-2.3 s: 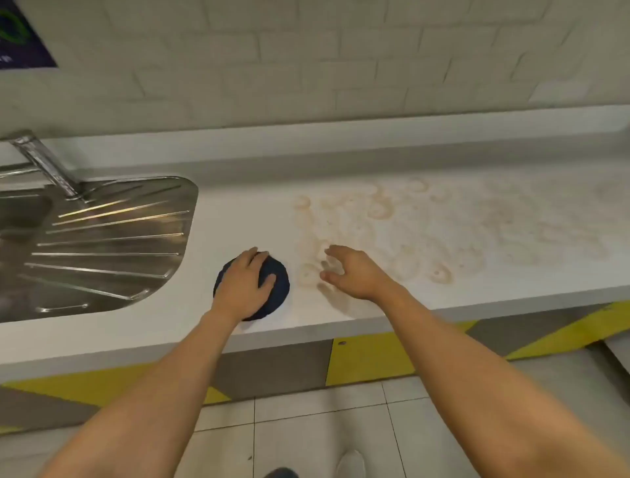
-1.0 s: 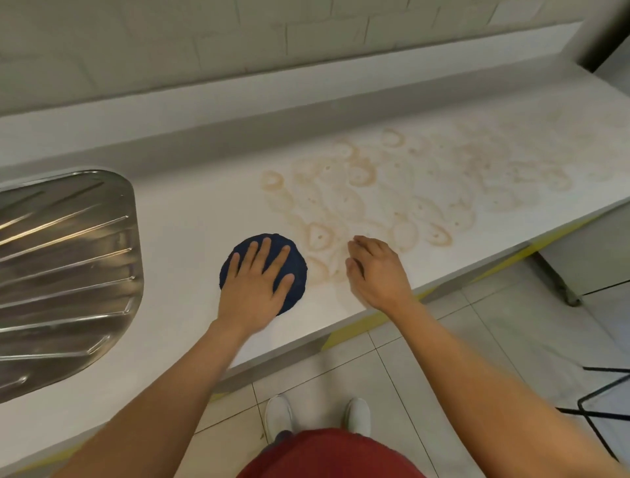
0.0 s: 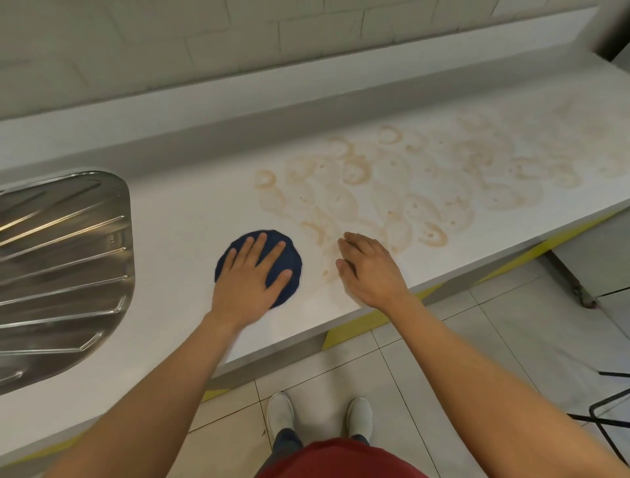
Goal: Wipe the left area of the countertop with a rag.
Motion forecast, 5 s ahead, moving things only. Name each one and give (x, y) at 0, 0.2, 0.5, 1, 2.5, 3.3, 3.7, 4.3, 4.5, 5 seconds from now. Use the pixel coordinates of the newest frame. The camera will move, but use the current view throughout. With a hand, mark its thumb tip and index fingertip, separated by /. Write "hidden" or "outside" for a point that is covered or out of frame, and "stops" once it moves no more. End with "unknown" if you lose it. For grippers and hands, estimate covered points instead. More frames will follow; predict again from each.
round dark blue rag: (259, 270) (265, 247) (248, 260) (250, 251) (318, 273) (352, 244) (352, 234) (347, 217) (318, 217) (322, 206)
left hand: (284, 272)/(277, 244) (294, 245)/(280, 220) (275, 261)/(267, 233) (276, 248)/(265, 222) (266, 252)/(258, 226) (268, 255)/(259, 229) (270, 257)/(261, 232) (261, 234)/(239, 213) stops
right hand: (343, 261)/(344, 242) (343, 262)/(344, 242) (344, 261)/(344, 242) (343, 262)/(343, 242) (287, 279)/(296, 249) (324, 243)/(332, 220) (326, 240)/(326, 216) (326, 219)/(319, 201) (295, 220)/(291, 201) (300, 208)/(296, 189)

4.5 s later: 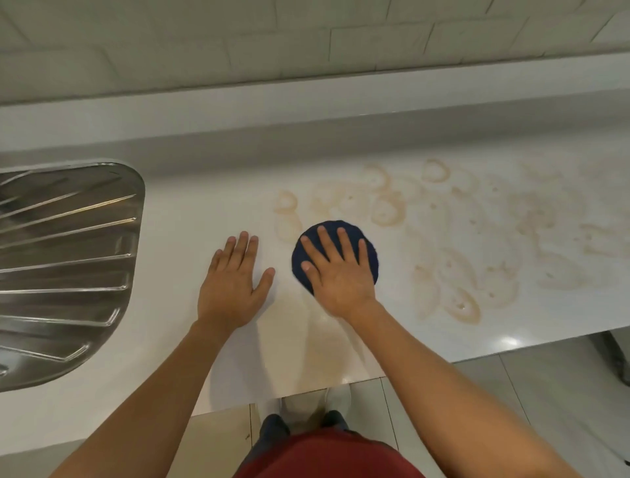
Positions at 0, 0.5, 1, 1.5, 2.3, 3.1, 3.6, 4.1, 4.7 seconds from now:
round dark blue rag: (335, 260) (342, 248) (340, 256) (317, 267) (275, 260) (255, 232) (270, 230) (279, 235) (266, 220)
left hand: (267, 270)/(249, 238) (267, 268)/(250, 237) (266, 266)/(250, 236) (302, 272)/(301, 240) (293, 258)/(281, 230) (276, 231)/(276, 205) (291, 234)/(296, 207) (299, 241)/(306, 213) (289, 217)/(283, 193)
right hand: (309, 260)/(309, 236) (317, 247)/(317, 223) (311, 255)/(315, 229) (329, 273)/(332, 250) (339, 258)/(339, 242) (347, 246)/(350, 231) (353, 248)/(357, 230) (349, 241)/(357, 221) (349, 248)/(356, 224)

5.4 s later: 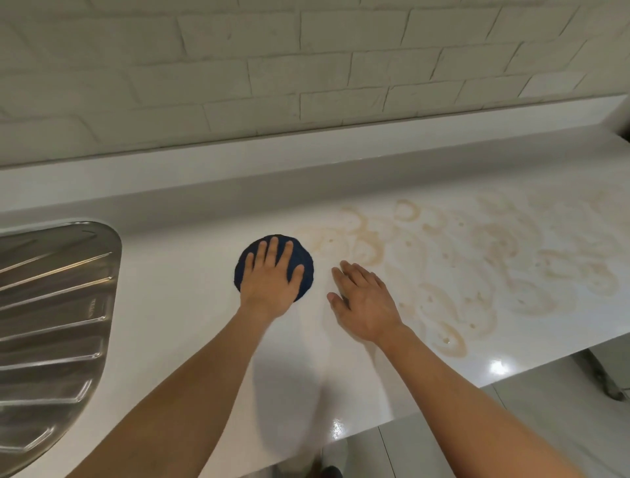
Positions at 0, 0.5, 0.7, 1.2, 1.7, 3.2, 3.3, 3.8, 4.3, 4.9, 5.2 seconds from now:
round dark blue rag: (274, 270) (279, 263) (277, 288) (294, 275) (300, 268) (309, 276) (325, 289) (357, 310) (368, 338) (419, 348) (403, 337)
left hand: (297, 265)/(285, 241) (303, 256)/(289, 234) (301, 285)/(294, 259) (317, 276)/(313, 250) (322, 270)/(322, 245) (334, 270)/(319, 247) (350, 283)/(335, 258) (323, 290)/(314, 265) (313, 300)/(302, 271) (331, 309)/(316, 276) (332, 308)/(316, 276)
right hand: (333, 292)/(337, 266) (344, 282)/(343, 259) (357, 284)/(357, 261) (357, 284)/(357, 261) (358, 285)/(358, 261) (389, 294)/(387, 270) (393, 291)/(387, 269) (365, 295)/(363, 275) (338, 339)/(343, 305) (383, 349)/(391, 312) (375, 335)/(375, 305)

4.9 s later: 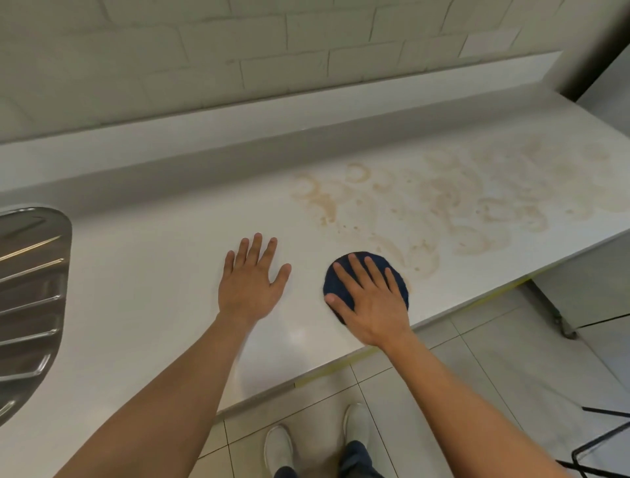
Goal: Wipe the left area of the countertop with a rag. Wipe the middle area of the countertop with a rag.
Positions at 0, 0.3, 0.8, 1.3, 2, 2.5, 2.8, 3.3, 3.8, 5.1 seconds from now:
round dark blue rag: (366, 291) (351, 284) (360, 284) (351, 274) (375, 279) (340, 260) (342, 260) (318, 256) (296, 238) (279, 195)
left hand: (284, 265)/(270, 237) (285, 264)/(270, 237) (285, 264)/(270, 237) (285, 264)/(270, 236) (285, 264)/(270, 237) (282, 262)/(270, 237) (332, 258)/(325, 232) (307, 263)/(295, 237) (285, 244)/(274, 219) (295, 179)/(284, 168)
right hand: (333, 295)/(341, 262) (325, 283)/(325, 258) (332, 289)/(331, 261) (323, 277)/(323, 251) (347, 286)/(345, 257) (329, 257)/(328, 238) (353, 266)/(354, 244) (331, 261)/(328, 237) (308, 243)/(306, 220) (361, 207)/(360, 192)

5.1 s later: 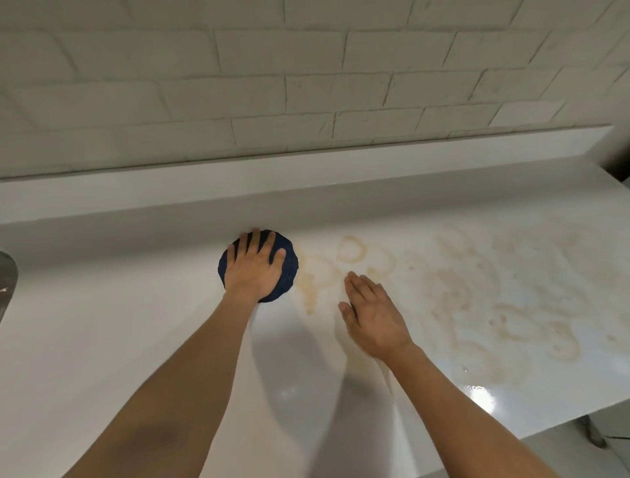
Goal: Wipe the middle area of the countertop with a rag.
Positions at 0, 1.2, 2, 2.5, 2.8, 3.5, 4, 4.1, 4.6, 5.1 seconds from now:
round dark blue rag: (258, 266) (290, 311) (273, 296) (271, 298) (287, 344) (289, 339) (310, 326) (316, 342) (328, 370) (355, 401)
left hand: (277, 251)/(270, 234) (316, 306)/(312, 278) (302, 284)/(287, 261) (299, 285)/(284, 262) (317, 339)/(310, 307) (318, 330)/(308, 299) (341, 318)/(328, 288) (348, 337)/(338, 302) (281, 346)/(277, 314) (309, 358)/(301, 322)
right hand: (346, 300)/(350, 277) (356, 316)/(362, 286) (357, 316)/(362, 286) (358, 316)/(362, 285) (364, 325)/(368, 290) (372, 330)/(377, 296) (379, 327)/(381, 295) (395, 320)/(398, 291) (318, 358)/(326, 325) (326, 404)/(341, 357)

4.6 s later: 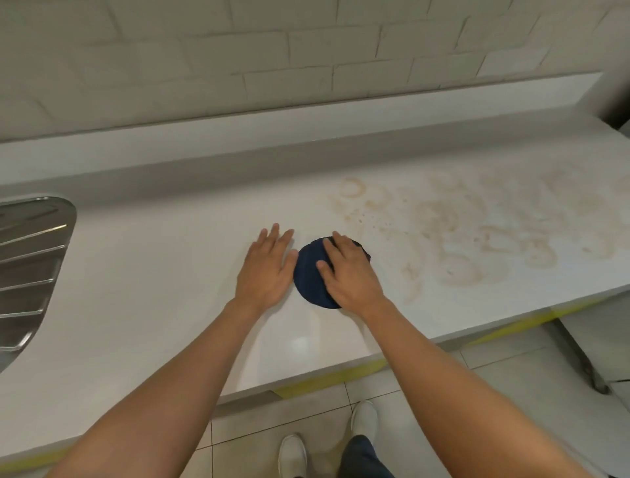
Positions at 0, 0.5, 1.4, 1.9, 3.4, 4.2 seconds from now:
round dark blue rag: (332, 272) (354, 293) (383, 288) (391, 255) (375, 228) (362, 225)
left hand: (292, 249)/(288, 230) (315, 260)/(308, 237) (323, 258)/(313, 233) (323, 257)/(313, 233) (322, 233)/(313, 213) (316, 218)/(310, 200)
right hand: (323, 260)/(329, 239) (330, 292)/(343, 263) (359, 287)/(367, 259) (366, 252)/(375, 229) (353, 228)/(359, 207) (338, 224)/(346, 203)

